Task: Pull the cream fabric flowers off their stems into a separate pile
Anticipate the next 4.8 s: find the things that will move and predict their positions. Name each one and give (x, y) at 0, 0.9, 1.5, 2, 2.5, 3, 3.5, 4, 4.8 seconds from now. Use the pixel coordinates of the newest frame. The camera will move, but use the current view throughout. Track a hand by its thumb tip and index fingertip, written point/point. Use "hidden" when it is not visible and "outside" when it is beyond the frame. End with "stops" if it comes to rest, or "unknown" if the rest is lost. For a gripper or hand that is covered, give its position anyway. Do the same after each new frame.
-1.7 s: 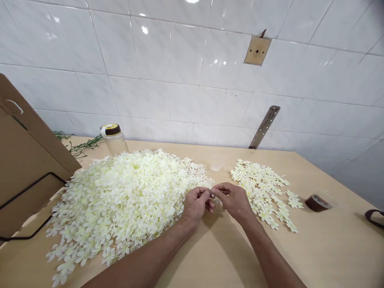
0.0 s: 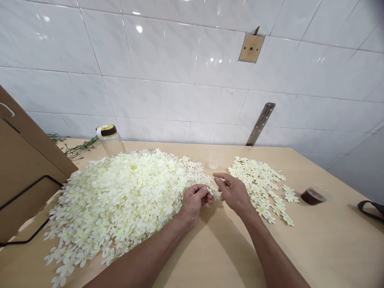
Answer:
right hand: (215, 179)/(213, 177) (213, 188)/(212, 190) (214, 185)/(214, 191) (213, 187)/(214, 192) (216, 181)/(217, 191) (222, 177)/(223, 168) (241, 170)/(233, 174) (212, 188)/(210, 185) (214, 183)/(215, 192)

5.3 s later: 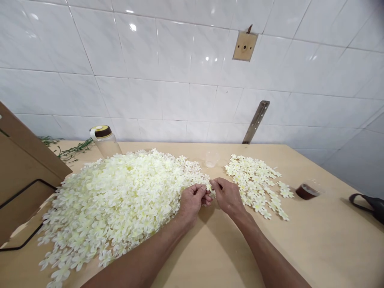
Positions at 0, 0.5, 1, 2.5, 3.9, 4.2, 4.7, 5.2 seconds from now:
right hand: (212, 180)/(215, 193) (221, 173)/(220, 179) (209, 187)/(210, 185) (219, 175)/(219, 185) (212, 181)/(214, 191) (223, 173)/(222, 179) (215, 180)/(214, 182) (209, 186)/(208, 187)

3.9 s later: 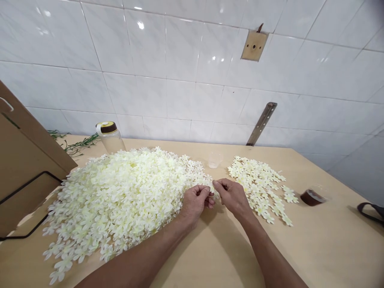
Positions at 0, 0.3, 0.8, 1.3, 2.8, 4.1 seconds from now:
right hand: (215, 182)/(216, 192) (226, 174)/(224, 180) (218, 181)/(217, 183) (211, 186)/(211, 188) (217, 181)/(217, 177) (214, 183)/(216, 193)

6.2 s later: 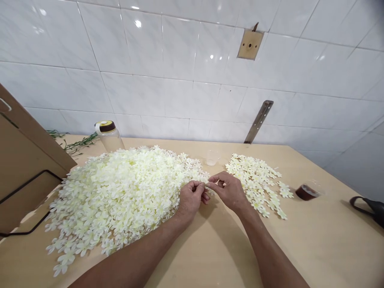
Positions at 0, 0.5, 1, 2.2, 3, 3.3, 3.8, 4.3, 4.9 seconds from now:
right hand: (208, 183)/(211, 183) (213, 179)/(215, 189) (214, 176)/(220, 190) (211, 178)/(218, 190) (216, 175)/(216, 170) (208, 184)/(208, 183) (216, 174)/(219, 188) (222, 175)/(223, 177) (219, 180)/(223, 179)

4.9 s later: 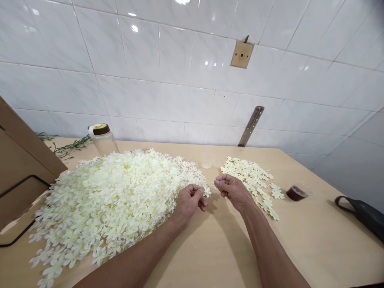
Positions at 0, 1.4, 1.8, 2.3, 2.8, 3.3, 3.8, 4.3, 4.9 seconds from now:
cream fabric flower sprig: (206, 191) (214, 201) (206, 192) (205, 192) (209, 191) stops
cream fabric flower: hidden hidden hidden hidden hidden hidden (225, 178) (229, 174) (217, 185)
left hand: (206, 189)/(204, 193) (212, 199)/(212, 205) (205, 189)/(205, 195) (204, 188)/(202, 193) stops
right hand: (215, 183)/(218, 182) (193, 173)/(191, 173) (199, 166)/(199, 170) (206, 188)/(208, 195) (216, 182)/(216, 191) (226, 175)/(225, 185) (228, 176)/(228, 185) (234, 173)/(234, 182) (220, 183)/(223, 194)

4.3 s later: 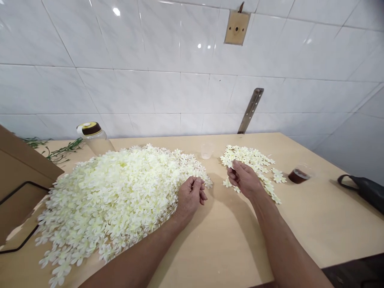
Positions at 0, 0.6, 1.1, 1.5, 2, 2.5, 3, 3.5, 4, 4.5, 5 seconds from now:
cream fabric flower sprig: (207, 183) (209, 183) (206, 183) (206, 182) (205, 182) (201, 180) (197, 178) (201, 178) (202, 177) (204, 181) (202, 176)
cream fabric flower: (229, 163) (216, 176) (209, 183) (209, 182) (208, 180) (204, 179) (202, 183) (205, 177) (207, 179) (207, 183) (207, 176)
left hand: (202, 178)/(203, 185) (203, 178)/(204, 184) (202, 179)/(205, 187) (202, 178)/(206, 187) (205, 180)/(205, 186) (201, 178)/(201, 186) (195, 173)/(199, 180) (197, 174)/(201, 181) (197, 174)/(201, 182) (205, 178)/(205, 187) (198, 174)/(197, 181)
right hand: (234, 161)/(234, 170) (220, 173)/(224, 183) (210, 181)/(213, 189) (211, 179)/(214, 189) (210, 179)/(212, 188) (202, 179)/(206, 187) (203, 182)/(208, 192) (207, 178)/(209, 185) (209, 173)/(213, 185) (205, 176)/(212, 188) (210, 176)/(211, 183)

